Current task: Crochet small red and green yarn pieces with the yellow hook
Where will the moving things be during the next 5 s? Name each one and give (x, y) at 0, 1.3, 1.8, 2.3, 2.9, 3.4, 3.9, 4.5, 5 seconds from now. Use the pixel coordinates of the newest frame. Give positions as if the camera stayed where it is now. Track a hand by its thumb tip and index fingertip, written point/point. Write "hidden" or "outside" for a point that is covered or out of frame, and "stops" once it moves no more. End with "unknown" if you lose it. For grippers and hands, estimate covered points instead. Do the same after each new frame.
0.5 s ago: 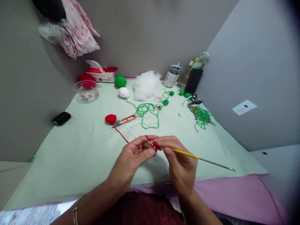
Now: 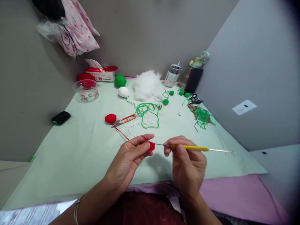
yellow crochet hook: (192, 148) (178, 148) (174, 148) (173, 144) (171, 143) (173, 142) (176, 144) (177, 147) (176, 169)
small red crochet piece: (151, 146) (154, 149) (153, 148) (157, 150) (155, 150) (161, 150) (156, 146) (152, 145) (151, 149)
left hand: (154, 142)/(153, 136) (155, 144)/(155, 132) (156, 146)/(154, 131) (150, 144)/(155, 133) (155, 148)/(158, 132) (151, 153)/(157, 136) (151, 142)/(153, 131) (150, 143)/(144, 126) (154, 144)/(150, 129)
right hand: (177, 144)/(170, 143) (155, 144)/(155, 143) (153, 145)/(155, 144) (155, 145)/(159, 144) (155, 144)/(159, 144) (161, 145)/(164, 145) (157, 140)/(161, 140) (157, 141)/(155, 140) (156, 149)/(151, 144)

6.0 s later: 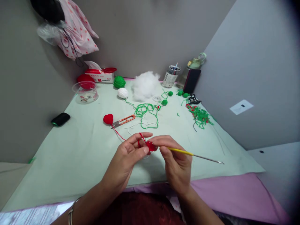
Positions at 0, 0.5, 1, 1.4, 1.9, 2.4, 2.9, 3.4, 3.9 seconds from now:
yellow crochet hook: (180, 151) (187, 148) (189, 144) (178, 154) (179, 145) (181, 144) (185, 148) (179, 148) (176, 148)
small red crochet piece: (151, 147) (146, 145) (145, 143) (148, 147) (146, 146) (145, 146) (145, 147) (148, 150) (150, 147)
left hand: (152, 145)/(152, 133) (148, 140)/(146, 132) (148, 139)/(148, 131) (150, 142)/(144, 126) (148, 141)/(145, 127) (149, 141)/(146, 128) (149, 142)/(146, 128) (151, 146)/(144, 125) (153, 145)/(140, 122)
right hand: (161, 144)/(153, 144) (171, 142)/(164, 141) (171, 140)/(163, 139) (152, 144)/(147, 142) (162, 142)/(153, 140) (165, 140)/(157, 139) (166, 145)/(158, 144) (161, 145)/(152, 147) (157, 143)/(151, 143)

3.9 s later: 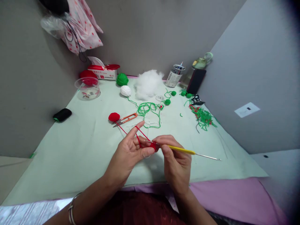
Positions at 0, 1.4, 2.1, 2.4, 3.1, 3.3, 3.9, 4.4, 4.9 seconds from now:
yellow crochet hook: (181, 150) (182, 140) (191, 150) (185, 151) (191, 160) (187, 165) (196, 169) (194, 155) (193, 166)
left hand: (157, 146)/(143, 121) (154, 145)/(152, 129) (151, 143)/(151, 129) (154, 143)/(152, 130) (152, 141)/(151, 130) (152, 139)/(150, 131) (150, 140)/(150, 145) (151, 136)/(148, 140) (152, 139)/(148, 143)
right hand: (161, 144)/(155, 143) (167, 140)/(161, 142) (169, 146)/(161, 145) (163, 146)/(155, 146) (167, 150)/(161, 148) (164, 152)/(156, 148) (171, 156)/(163, 153) (170, 146)/(163, 146) (168, 151)/(160, 147)

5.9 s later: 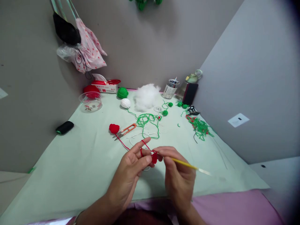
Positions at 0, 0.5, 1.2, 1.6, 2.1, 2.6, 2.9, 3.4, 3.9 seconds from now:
yellow crochet hook: (183, 164) (160, 190) (172, 181) (182, 162) (182, 170) (180, 172) (177, 147) (188, 158) (174, 174)
left hand: (154, 153)/(150, 137) (152, 152)/(148, 139) (153, 152)/(151, 140) (152, 151)/(150, 139) (152, 153)/(154, 145) (155, 154)/(156, 143) (153, 152)/(152, 139) stops
right hand: (162, 154)/(157, 153) (152, 168)/(143, 161) (155, 161)/(148, 156) (165, 154)/(158, 153) (163, 158)/(157, 154) (160, 158)/(154, 153) (170, 147)/(161, 151) (169, 153)/(160, 154) (158, 160)/(152, 155)

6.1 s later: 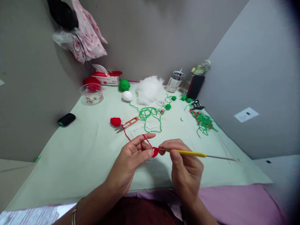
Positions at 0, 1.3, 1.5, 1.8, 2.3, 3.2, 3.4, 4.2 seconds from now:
yellow crochet hook: (190, 153) (187, 156) (169, 174) (183, 153) (186, 148) (193, 159) (193, 165) (192, 159)
right hand: (171, 149)/(162, 148) (164, 149)/(159, 147) (158, 154)/(153, 148) (166, 147)/(161, 148) (171, 144)/(165, 144) (173, 152)/(166, 149) (170, 154)/(161, 152) (172, 151)/(165, 150)

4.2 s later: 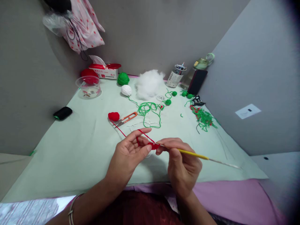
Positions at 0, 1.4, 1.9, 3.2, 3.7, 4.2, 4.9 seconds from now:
yellow crochet hook: (192, 154) (188, 147) (192, 162) (187, 169) (191, 157) (192, 158) (184, 171)
left hand: (155, 144)/(151, 130) (155, 146)/(152, 130) (155, 147)/(152, 130) (155, 145)/(149, 128) (154, 143)/(152, 131) (155, 146)/(151, 129) (149, 145)/(152, 135)
right hand: (171, 147)/(164, 146) (170, 143)/(164, 143) (168, 152)/(160, 150) (164, 155)/(155, 152) (169, 150)/(163, 146) (170, 151)/(163, 149) (162, 156)/(155, 153)

